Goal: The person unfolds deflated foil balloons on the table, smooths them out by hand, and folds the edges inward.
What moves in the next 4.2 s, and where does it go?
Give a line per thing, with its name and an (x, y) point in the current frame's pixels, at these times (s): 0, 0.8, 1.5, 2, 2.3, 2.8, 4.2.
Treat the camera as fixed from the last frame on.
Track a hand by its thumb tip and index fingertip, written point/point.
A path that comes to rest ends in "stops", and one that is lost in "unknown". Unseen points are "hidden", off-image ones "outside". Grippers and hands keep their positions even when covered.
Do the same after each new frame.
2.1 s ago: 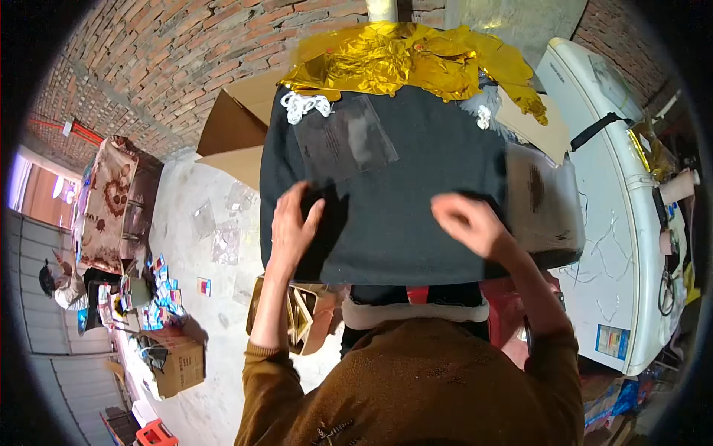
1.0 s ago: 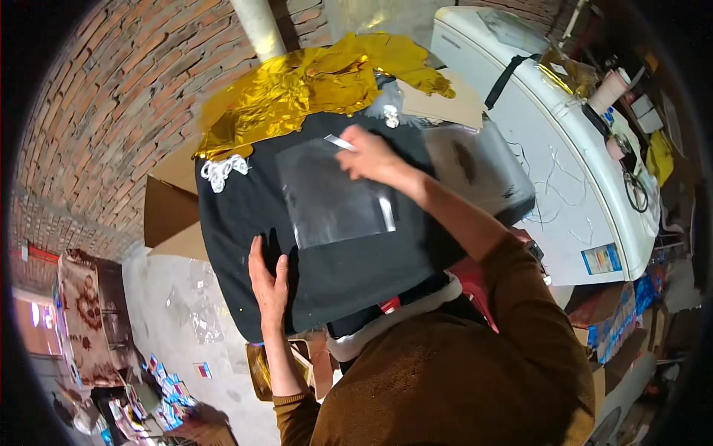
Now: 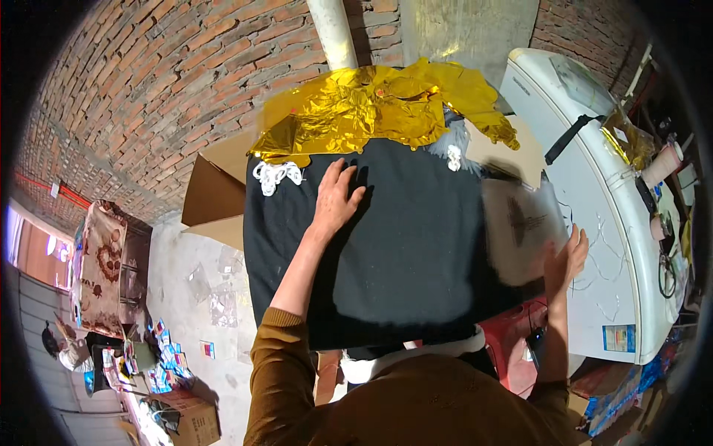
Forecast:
left hand: (362, 189)/(353, 166) (376, 154)/(362, 137) (373, 154)/(355, 135) (376, 154)/(362, 138) (376, 150)/(359, 135) (389, 146)/(375, 130) (411, 135)/(400, 113)
right hand: (560, 244)/(577, 228) (388, 137)/(388, 128) (384, 123)/(391, 122) (329, 142)/(333, 132) (412, 139)/(416, 130) (413, 123)/(413, 123) (407, 110)/(422, 112)

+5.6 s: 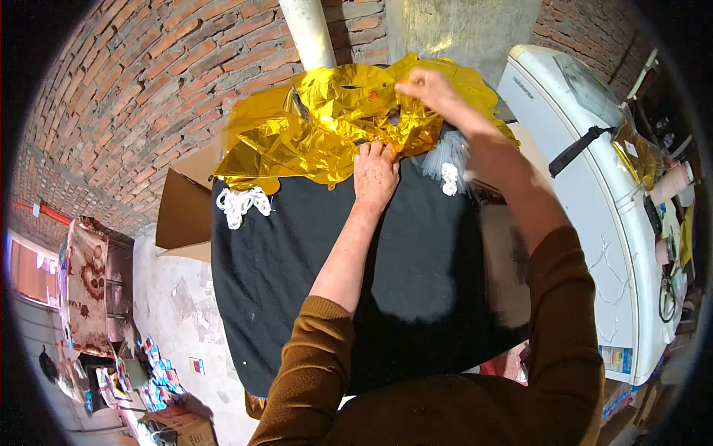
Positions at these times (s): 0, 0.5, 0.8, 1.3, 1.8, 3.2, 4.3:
gold foil letter A balloon: (390, 111) (399, 99) (408, 87) (440, 46) (369, 293) (345, 305) (343, 315)
left hand: (398, 164)/(394, 144) (404, 160)/(400, 146) (398, 146)/(391, 138) (381, 170)/(375, 143) (302, 295)/(309, 277) (371, 336)/(346, 299) (367, 342)/(344, 302)

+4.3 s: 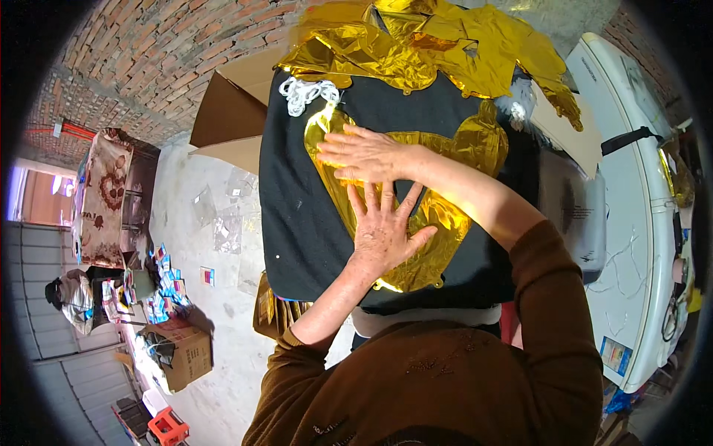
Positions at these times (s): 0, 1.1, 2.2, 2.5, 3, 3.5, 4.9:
gold foil letter A balloon: (410, 201) (403, 183) (419, 186) (413, 186) (423, 197) stops
gold foil letter balloon with red valve: hidden hidden hidden hidden (538, 43) (546, 46) (565, 55)
left hand: (433, 231)/(418, 184) (434, 242)/(418, 196) (448, 243)/(435, 201) (464, 234)/(446, 186) (449, 188)/(431, 157) (386, 171)/(414, 156) (557, 79)/(548, 63)
right hand: (336, 176)/(320, 153) (469, 193)/(470, 157) (459, 282)/(459, 256) (475, 120)/(474, 118) (542, 70)/(547, 72) (541, 60)/(543, 62) (563, 67)/(568, 75)

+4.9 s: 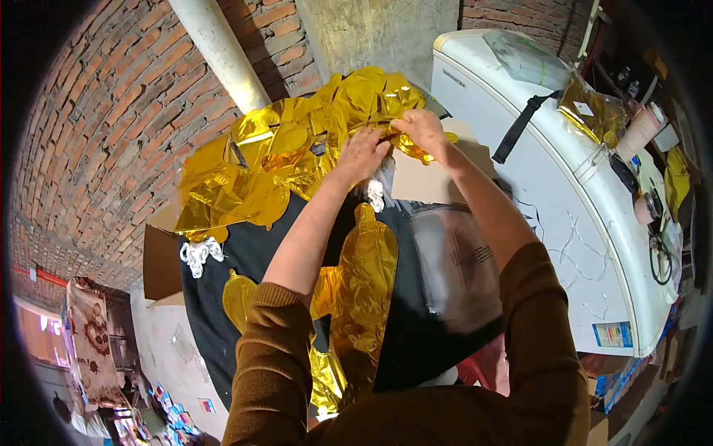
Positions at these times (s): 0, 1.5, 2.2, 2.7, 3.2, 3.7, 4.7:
gold foil letter balloon with red valve: (384, 109) (247, 266) (278, 363) (292, 356) (300, 381) (303, 384) (305, 376)
left hand: (388, 144)/(378, 127) (217, 259)/(201, 245) (242, 333)/(245, 323) (239, 304)/(242, 295) (280, 404)/(279, 387) (323, 437)/(314, 417) (324, 424)/(317, 424)
right hand: (393, 122)/(406, 125) (310, 339)/(308, 303) (318, 436)/(315, 434) (319, 430)/(321, 429) (351, 426)/(339, 421) (352, 428)/(336, 421) (333, 416)/(336, 413)

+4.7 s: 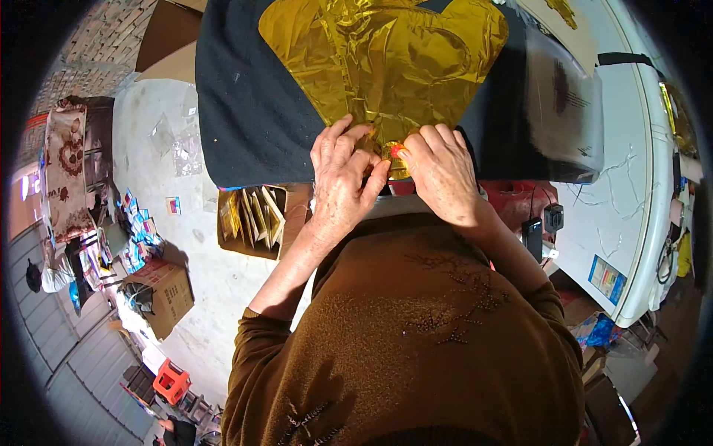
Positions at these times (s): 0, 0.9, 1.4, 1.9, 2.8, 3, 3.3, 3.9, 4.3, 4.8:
gold foil letter balloon with red valve: (396, 72) (401, 74) (395, 73) (394, 68) (392, 36) (407, 36) (398, 51) stops
left hand: (384, 164)/(372, 163) (373, 180)/(389, 164) (370, 178)/(384, 161) (372, 171)/(385, 156) (406, 180)/(426, 154) (418, 152)/(435, 116) (425, 42)/(434, 15) outside outside unknown
right hand: (403, 156)/(411, 150) (403, 151)/(410, 138) (403, 157)/(405, 137) (418, 153)/(409, 134) (467, 74)/(465, 44) (517, 29)/(518, 14) outside outside unknown

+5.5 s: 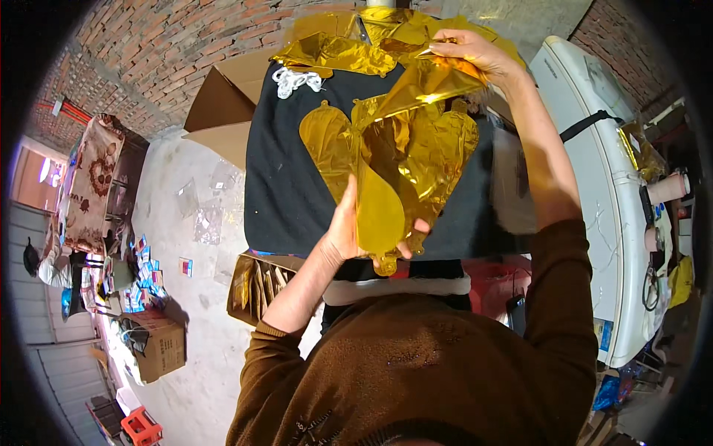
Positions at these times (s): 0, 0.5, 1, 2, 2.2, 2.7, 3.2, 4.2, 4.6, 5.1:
long gold foil letter balloon: (396, 134) (433, 59) (504, 52) (405, 171) (389, 162) (395, 134) (405, 139) (384, 174) (381, 198) (383, 205)
left hand: (346, 169)/(411, 188) (340, 97)/(356, 90) (381, 68)/(413, 68) (363, 129)/(368, 127) (340, 141)/(349, 135) (310, 157)/(342, 153) (367, 204)/(375, 197) (373, 214)/(378, 210) (366, 224)/(371, 219) (367, 224)/(371, 217)
right hand: (430, 49)/(431, 52) (501, 6)/outside (441, 93)/(433, 81) (498, 51)/(492, 46) (449, 111)/(434, 76) (431, 76)/(427, 69) (391, 79)/(388, 73) (370, 115)/(364, 108) (399, 188)/(394, 179) (393, 272)/(389, 261)

